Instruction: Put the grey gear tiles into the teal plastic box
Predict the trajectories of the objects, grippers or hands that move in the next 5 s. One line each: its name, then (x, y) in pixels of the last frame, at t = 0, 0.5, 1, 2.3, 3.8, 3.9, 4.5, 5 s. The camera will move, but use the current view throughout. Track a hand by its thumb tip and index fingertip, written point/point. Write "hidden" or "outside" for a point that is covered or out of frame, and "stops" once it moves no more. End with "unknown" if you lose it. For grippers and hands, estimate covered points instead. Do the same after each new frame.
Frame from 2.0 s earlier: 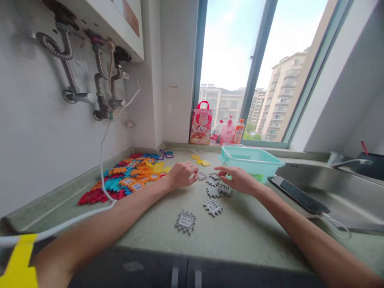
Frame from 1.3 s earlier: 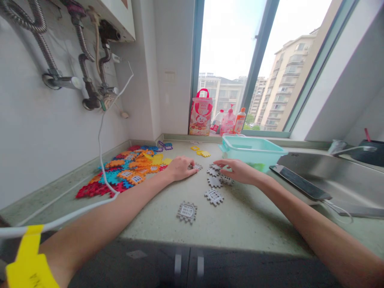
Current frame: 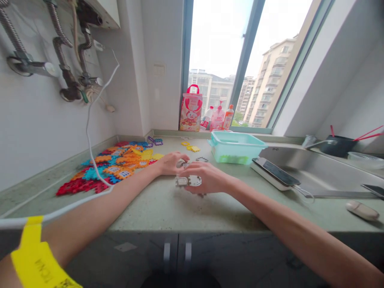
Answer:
grey gear tile: (188, 182) (197, 165) (197, 162) (205, 171) hidden hidden hidden hidden
grey gear tile: (202, 194) (202, 194) (202, 194) (204, 175) hidden hidden hidden hidden
grey gear tile: (189, 180) (198, 164) (198, 161) (206, 170) hidden hidden hidden hidden
grey gear tile: (182, 164) (185, 166) (194, 163) (205, 172) hidden hidden hidden hidden
grey gear tile: (214, 172) (214, 172) (214, 172) (214, 172) (214, 172) (214, 172) (214, 170) (205, 164)
left hand: (184, 169)/(190, 163) (188, 171)/(192, 155) (181, 156)/(187, 151) (184, 157)/(186, 161) (188, 165)/(187, 164) (187, 165)/(187, 163) (202, 166)/(202, 161) (201, 168)/(197, 158)
right hand: (187, 187)/(179, 181) (192, 169)/(190, 166) (197, 168)/(194, 163) (209, 179)/(200, 171) (233, 139)/(231, 137) (229, 139)/(226, 135) (217, 175)/(225, 173) (205, 164)/(210, 160)

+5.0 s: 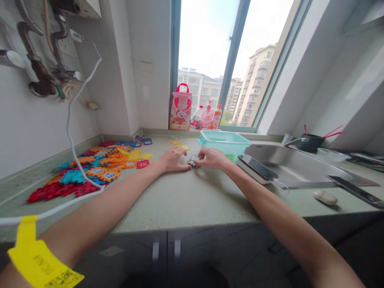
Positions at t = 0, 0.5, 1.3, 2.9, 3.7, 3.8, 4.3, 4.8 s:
grey gear tile: (194, 162) (193, 162) (215, 135) hidden hidden hidden hidden hidden
grey gear tile: (193, 164) (192, 163) (215, 136) hidden hidden hidden hidden hidden
grey gear tile: (194, 160) (193, 162) (215, 135) hidden hidden hidden hidden hidden
red gear tile: (142, 164) (142, 164) (142, 164) (142, 164) (142, 164) (142, 164) (142, 164) (154, 157)
orange gear tile: hidden hidden hidden hidden (113, 177) (118, 179) (152, 175) (155, 175)
pile of colourful gear tiles: (93, 170) (93, 170) (93, 170) (93, 170) (103, 165) (102, 168) (96, 167) (101, 169)
left hand: (190, 167)/(186, 157) (187, 158)/(185, 157) (180, 151)/(179, 155) (120, 251)/(138, 235) (99, 195)/(102, 174) (99, 202)/(107, 177) (133, 198)/(145, 174) (123, 173)/(116, 179)
right hand: (194, 162)/(199, 159) (190, 167)/(201, 167) (214, 140)/(217, 134) (226, 136)/(224, 132) (179, 170)/(172, 159) (168, 175)/(161, 164) (152, 167)/(149, 161) (156, 165)/(153, 163)

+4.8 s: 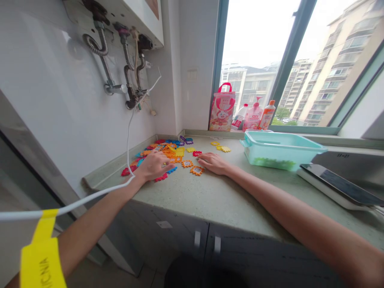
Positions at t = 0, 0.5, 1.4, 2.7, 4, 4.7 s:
red gear tile: (197, 154) (205, 150) stops
orange gear tile: (197, 170) (196, 171) (196, 170) (189, 169) stops
left hand: (174, 164)/(168, 168) (163, 155)/(160, 152) (174, 173)/(177, 158) (161, 158)/(160, 155) unknown
right hand: (198, 161)/(195, 159) (193, 168)/(189, 160) (192, 174)/(188, 159) (194, 166)/(195, 164) stops

